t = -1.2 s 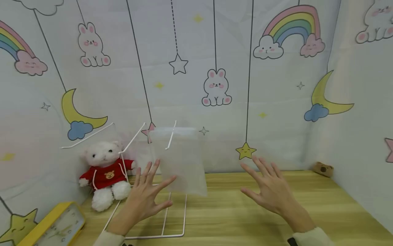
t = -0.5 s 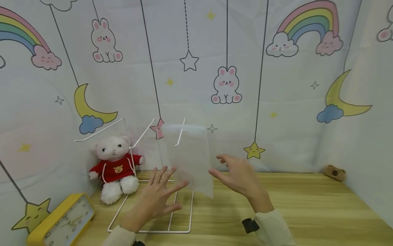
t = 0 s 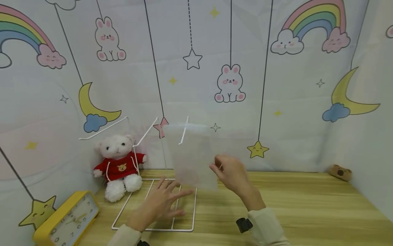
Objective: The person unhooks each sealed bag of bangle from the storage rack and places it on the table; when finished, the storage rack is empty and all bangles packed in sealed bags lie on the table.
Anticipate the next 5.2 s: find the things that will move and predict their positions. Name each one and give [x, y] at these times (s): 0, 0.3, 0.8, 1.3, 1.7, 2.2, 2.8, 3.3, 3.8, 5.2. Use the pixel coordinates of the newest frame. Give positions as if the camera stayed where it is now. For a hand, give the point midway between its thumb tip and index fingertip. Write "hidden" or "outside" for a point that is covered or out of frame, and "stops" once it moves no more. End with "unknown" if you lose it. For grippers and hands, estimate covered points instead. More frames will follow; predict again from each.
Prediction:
sealed bag with pale bangle: [192, 157] [191, 159] [200, 157] [206, 156] [216, 160] [221, 161] [238, 147] [259, 142] [259, 147] [246, 184]
left hand: [186, 200] [185, 207] [181, 218] [177, 221] stops
right hand: [209, 168] [207, 169] [213, 166] [217, 154] [226, 150] [236, 152] [265, 139] [279, 136] [274, 141] [249, 167]

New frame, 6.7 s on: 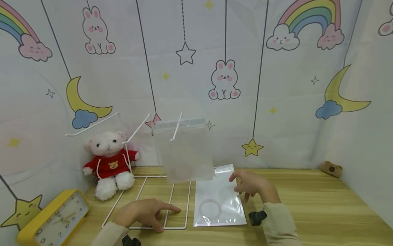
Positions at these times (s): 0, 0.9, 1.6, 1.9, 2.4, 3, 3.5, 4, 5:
sealed bag with pink bangle: [185, 150] [185, 150] [184, 155] [189, 153] [194, 154] [203, 150] [209, 155] [212, 157] [245, 128]
right hand: [228, 185] [208, 164] [200, 166] [203, 165] [206, 163] [216, 152] [224, 148] [230, 150] [273, 130]

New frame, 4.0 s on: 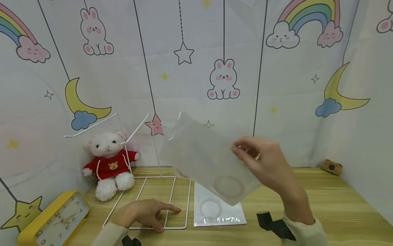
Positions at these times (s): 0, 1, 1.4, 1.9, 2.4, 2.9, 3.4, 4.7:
sealed bag with pink bangle: [210, 159] [243, 128] [258, 142] [255, 163] [260, 177] [265, 183] [265, 189] [264, 193]
right hand: [229, 150] [272, 129] [271, 133] [260, 145] [264, 159] [273, 166] [275, 175] [256, 174]

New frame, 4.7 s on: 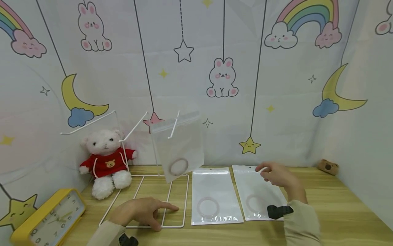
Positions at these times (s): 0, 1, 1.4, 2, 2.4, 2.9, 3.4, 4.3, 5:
sealed bag with dark bangle: [179, 146] [179, 146] [179, 146] [179, 146] [178, 147] [182, 147] [190, 154] [198, 165] [213, 178]
right hand: [254, 173] [204, 168] [194, 169] [194, 164] [191, 164] [191, 164] [193, 164] [203, 172] [220, 166]

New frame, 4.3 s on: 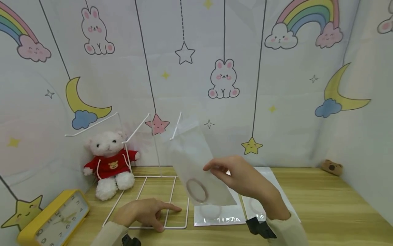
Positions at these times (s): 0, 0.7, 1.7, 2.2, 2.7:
sealed bag with dark bangle: [198, 165] [210, 170] [247, 137] [289, 141] [308, 147]
right hand: [205, 172] [221, 167] [279, 137] [318, 140] [330, 141]

